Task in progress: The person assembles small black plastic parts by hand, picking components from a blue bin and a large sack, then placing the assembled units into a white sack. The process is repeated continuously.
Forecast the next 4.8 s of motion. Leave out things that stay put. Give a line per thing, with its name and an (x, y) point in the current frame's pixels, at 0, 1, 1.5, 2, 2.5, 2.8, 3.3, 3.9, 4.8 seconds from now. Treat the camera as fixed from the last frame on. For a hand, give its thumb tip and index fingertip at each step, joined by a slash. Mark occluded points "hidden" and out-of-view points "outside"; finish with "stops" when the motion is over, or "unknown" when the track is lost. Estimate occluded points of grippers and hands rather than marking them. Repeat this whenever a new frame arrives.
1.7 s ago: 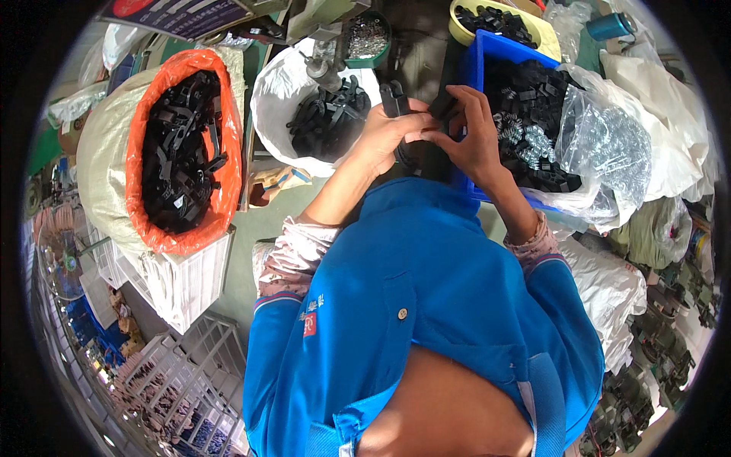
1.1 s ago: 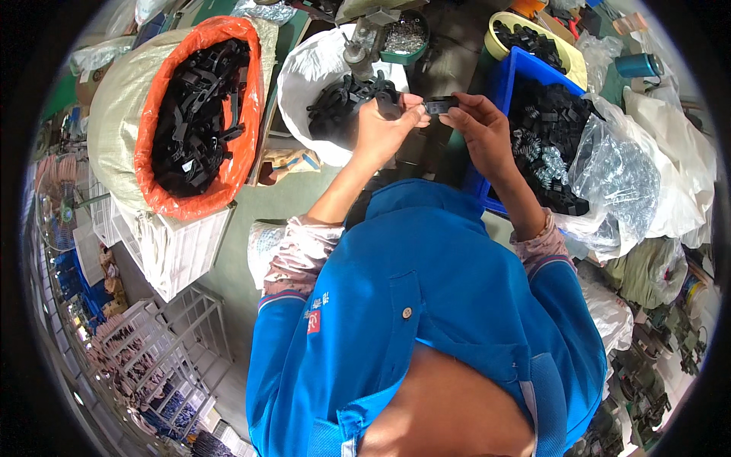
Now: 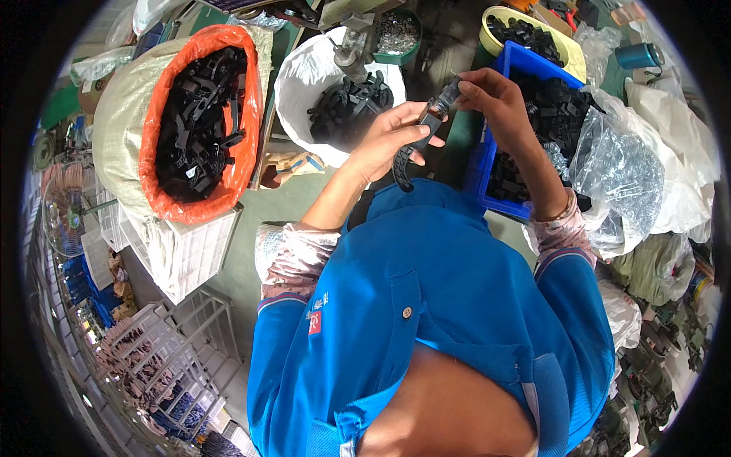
curved black plastic lever: (416, 139) (442, 115) (424, 110) (392, 106) (364, 100) (329, 102) (320, 94) (320, 58) (316, 55)
small black plastic cap: (448, 96) (465, 100) (439, 96) (405, 91) (383, 85) (346, 87) (336, 82) (333, 50) (334, 48)
short black plastic clip: hidden hidden hidden (518, 22) (422, 75) (385, 75) (367, 73) (365, 48) (360, 46)
left hand: (425, 126)/(436, 110) (458, 121)/(447, 102) (433, 120)/(420, 122) (409, 106)/(394, 119) (382, 107)/(365, 109) (344, 108)/(328, 110) (333, 100)/(317, 98) (325, 64)/(330, 40) (322, 64)/(321, 52)
right hand: (464, 85)/(458, 80) (475, 108)/(474, 102) (511, 19)/(512, 21) (517, 22)/(514, 20) (419, 85)/(422, 64) (388, 83)/(386, 67) (368, 83)/(361, 65) (367, 57)/(363, 44) (421, 47)/(417, 33)

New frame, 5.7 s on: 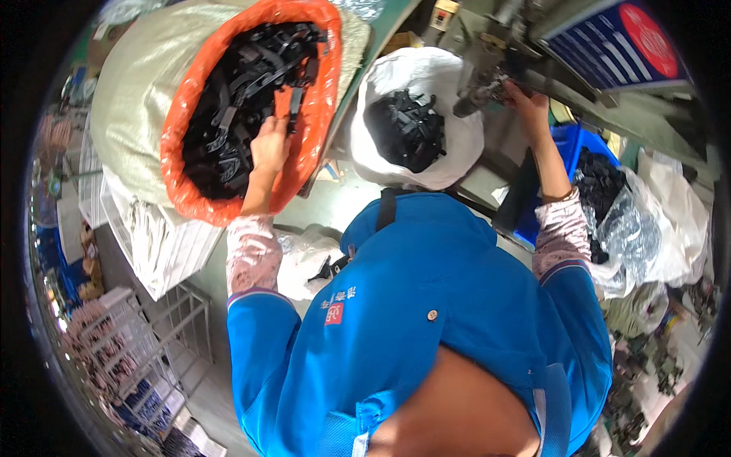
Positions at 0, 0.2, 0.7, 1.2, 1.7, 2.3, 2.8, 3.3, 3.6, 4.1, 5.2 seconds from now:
curved black plastic lever: hidden (253, 109) (404, 143) (510, 185) (547, 221) (549, 207) (552, 204) (554, 204) (553, 205) (563, 216) (558, 224)
left hand: (287, 137)/(286, 120) (265, 107)/(253, 96) (387, 109)/(399, 93) (526, 188)/(527, 180) (555, 233)/(557, 219) (561, 218)/(559, 204) (561, 219)/(561, 207) (562, 220)/(562, 209) (563, 221)/(564, 210) (577, 223)/(577, 217) (580, 226)/(580, 223)
right hand: (509, 83)/(507, 77) (512, 92)/(503, 86) (479, 88)/(478, 81) (559, 235)/(557, 222) (560, 244)/(566, 232) (583, 231)/(585, 229) (574, 239)/(576, 238) (577, 238)/(579, 236) (586, 232)/(585, 230) (591, 233)/(589, 228) (587, 239)/(586, 232)

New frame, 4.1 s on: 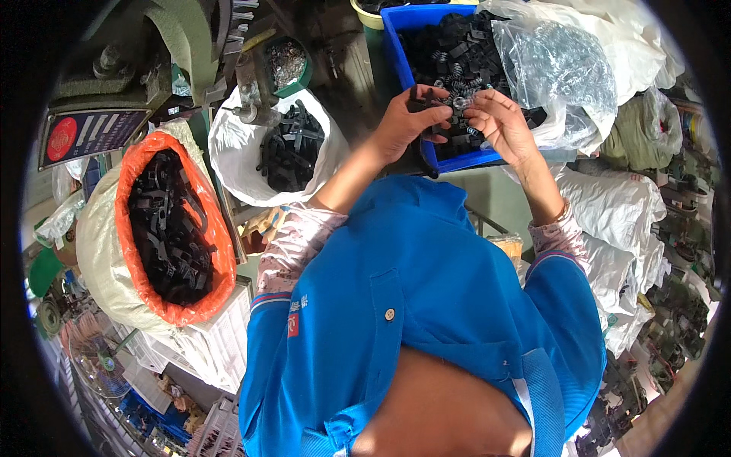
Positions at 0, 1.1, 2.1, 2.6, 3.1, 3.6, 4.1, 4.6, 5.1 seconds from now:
curved black plastic lever: (424, 117) (433, 126) (430, 137) (430, 141) (434, 137) (429, 125) (384, 112) (283, 153) (279, 189)
small black plastic cap: hidden hidden hidden hidden hidden (477, 112) (414, 105) (293, 134) (280, 137)
metal coil spring: (459, 103) (468, 109) (476, 111) (467, 120) (470, 110) (464, 109) hidden hidden hidden
left hand: (444, 109)/(446, 102) (461, 106)/(462, 102) (465, 112)/(460, 111) (464, 115)/(461, 116) (473, 117)/(470, 114) (457, 113)/(456, 98) (415, 118)/(404, 103) (304, 128)/(281, 127) (270, 160)/(268, 159)
right hand: (482, 101)/(476, 97) (487, 111)/(481, 104) (488, 114)/(487, 106) (481, 128)/(475, 111) (491, 117)/(485, 106) (495, 107)/(487, 95) (427, 100)/(420, 91) (317, 145)/(280, 124) (289, 134)/(278, 126)

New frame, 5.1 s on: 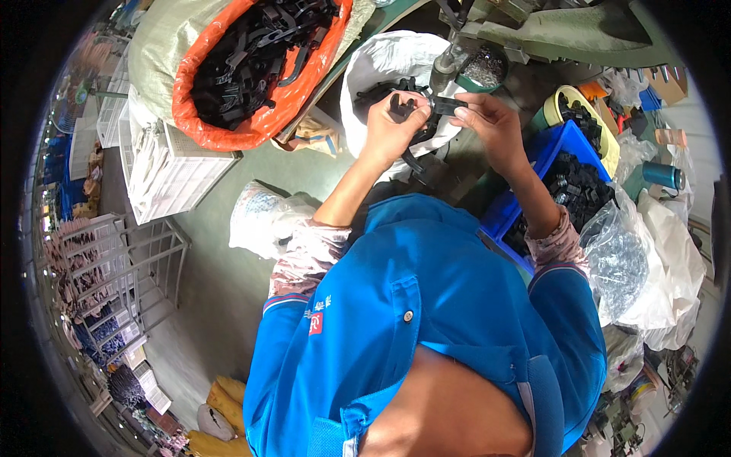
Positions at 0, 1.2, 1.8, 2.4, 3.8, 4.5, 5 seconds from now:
curved black plastic lever: (404, 131) (436, 158) (451, 161) (477, 141) (420, 94) (430, 58) (424, 51)
small black plastic cap: (449, 106) (473, 116) (480, 132) (501, 133) (443, 89) (447, 59) (446, 54)
short black plastic clip: hidden hidden hidden hidden (474, 95) (473, 73) (469, 66)
left hand: (426, 109)/(425, 107) (454, 146)/(461, 133) (472, 151)/(471, 141) (495, 150)/(475, 142) (435, 105)/(414, 96) (435, 66)/(452, 51) (424, 62)/(426, 51)
right hand: (459, 113)/(455, 99) (490, 109)/(483, 105) (489, 126)/(486, 123) (509, 144)/(507, 139) (471, 105)/(472, 90) (462, 74)/(468, 66) (490, 86)/(497, 75)

